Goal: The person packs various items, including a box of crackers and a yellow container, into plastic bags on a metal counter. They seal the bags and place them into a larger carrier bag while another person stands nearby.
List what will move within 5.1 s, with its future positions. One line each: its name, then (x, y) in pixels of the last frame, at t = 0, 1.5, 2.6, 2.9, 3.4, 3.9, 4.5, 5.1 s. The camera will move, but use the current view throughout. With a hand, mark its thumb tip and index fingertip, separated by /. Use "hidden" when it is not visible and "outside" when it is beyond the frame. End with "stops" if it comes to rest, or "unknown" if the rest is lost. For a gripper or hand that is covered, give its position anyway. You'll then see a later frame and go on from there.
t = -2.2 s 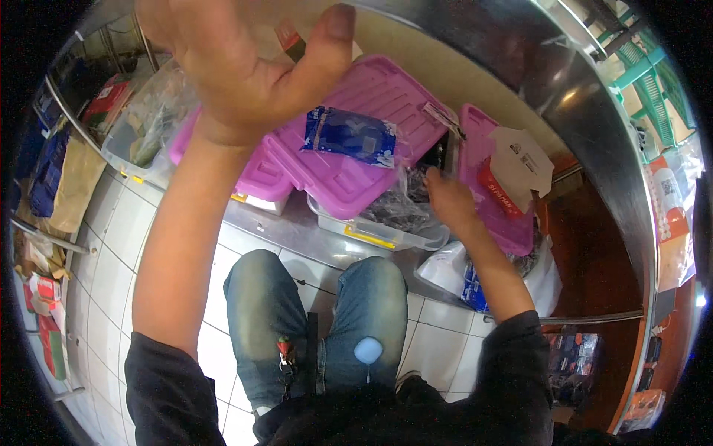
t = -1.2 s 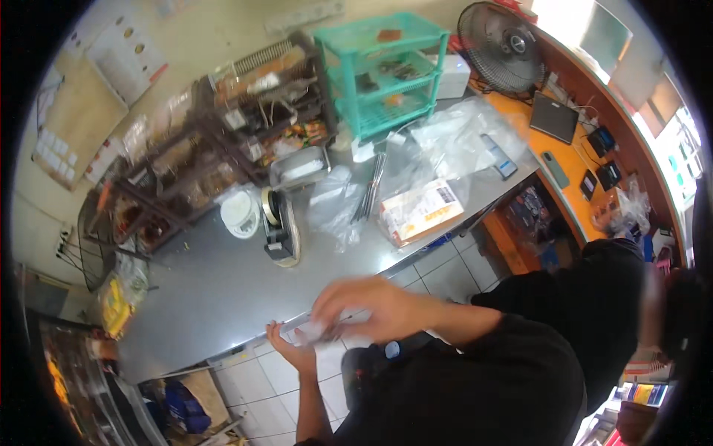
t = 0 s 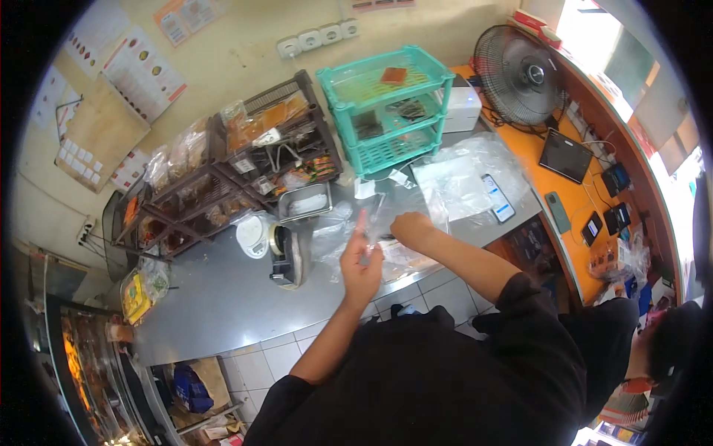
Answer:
orange and white food box: (399, 259) (399, 259) (399, 259) (399, 259) (399, 259) (420, 252) (437, 259) (394, 285)
clear plastic carrier bag: (379, 240) (408, 243) (378, 240) (385, 243) (388, 232) (378, 204) (383, 198) (366, 295)
left hand: (377, 250)/(369, 255) (426, 228)/(423, 208) (399, 269)/(398, 248) (405, 251)/(402, 239) (396, 237)/(395, 230) (382, 230)/(395, 210) (420, 227)/(417, 222) (368, 294)/(362, 285)
right hand: (402, 238)/(401, 231) (425, 221)/(419, 202) (387, 251)/(388, 237) (374, 263)/(377, 247) (410, 289)/(427, 275) (420, 259)/(432, 261) (419, 269)/(458, 253) (406, 278)/(390, 287)

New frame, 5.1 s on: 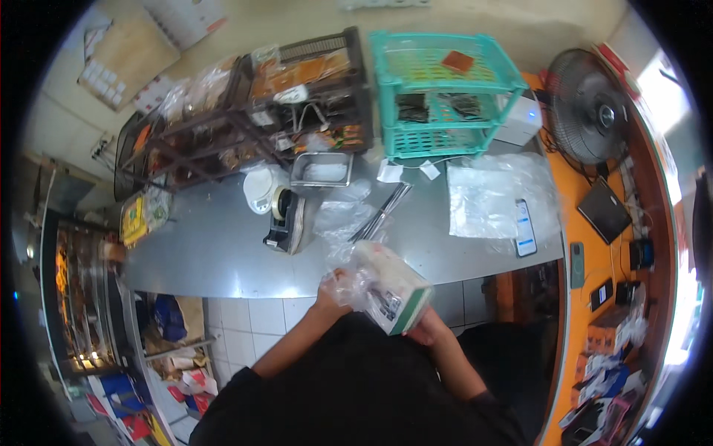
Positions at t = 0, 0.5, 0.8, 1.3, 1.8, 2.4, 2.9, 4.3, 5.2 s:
orange and white food box: (390, 288) (326, 273) stops
clear plastic carrier bag: (359, 284) (312, 276) (310, 272) (311, 275) (323, 268) (322, 259) (311, 263) (301, 257) (306, 268)
thin white cable tie: hidden hidden hidden hidden (378, 235) (334, 274) (315, 279) (316, 272) (317, 279)
left hand: (361, 285)/(359, 274) (318, 285)/(306, 274) (324, 283)/(312, 277) (323, 280)/(312, 271) (324, 283)/(320, 264) (317, 275)/(320, 261) (314, 277)/(317, 268) (308, 271)/(308, 275) (310, 279)/(315, 276)
right hand: (405, 285)/(385, 286) (356, 233)/(360, 223) (330, 172)/(332, 172) (333, 166)/(337, 165) (386, 228)/(387, 229) (335, 285)/(338, 278) (314, 278)/(313, 278) (318, 274)/(318, 272) (318, 276)/(322, 281)

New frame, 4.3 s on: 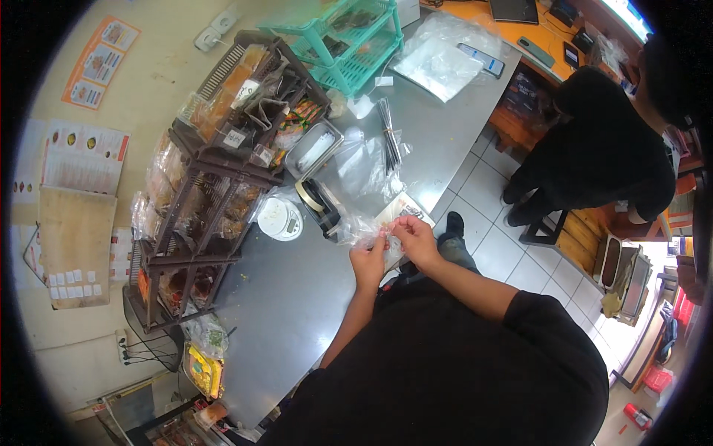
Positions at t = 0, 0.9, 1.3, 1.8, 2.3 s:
clear plastic carrier bag: (365, 229) (378, 233) (379, 233) (364, 229) (360, 228)

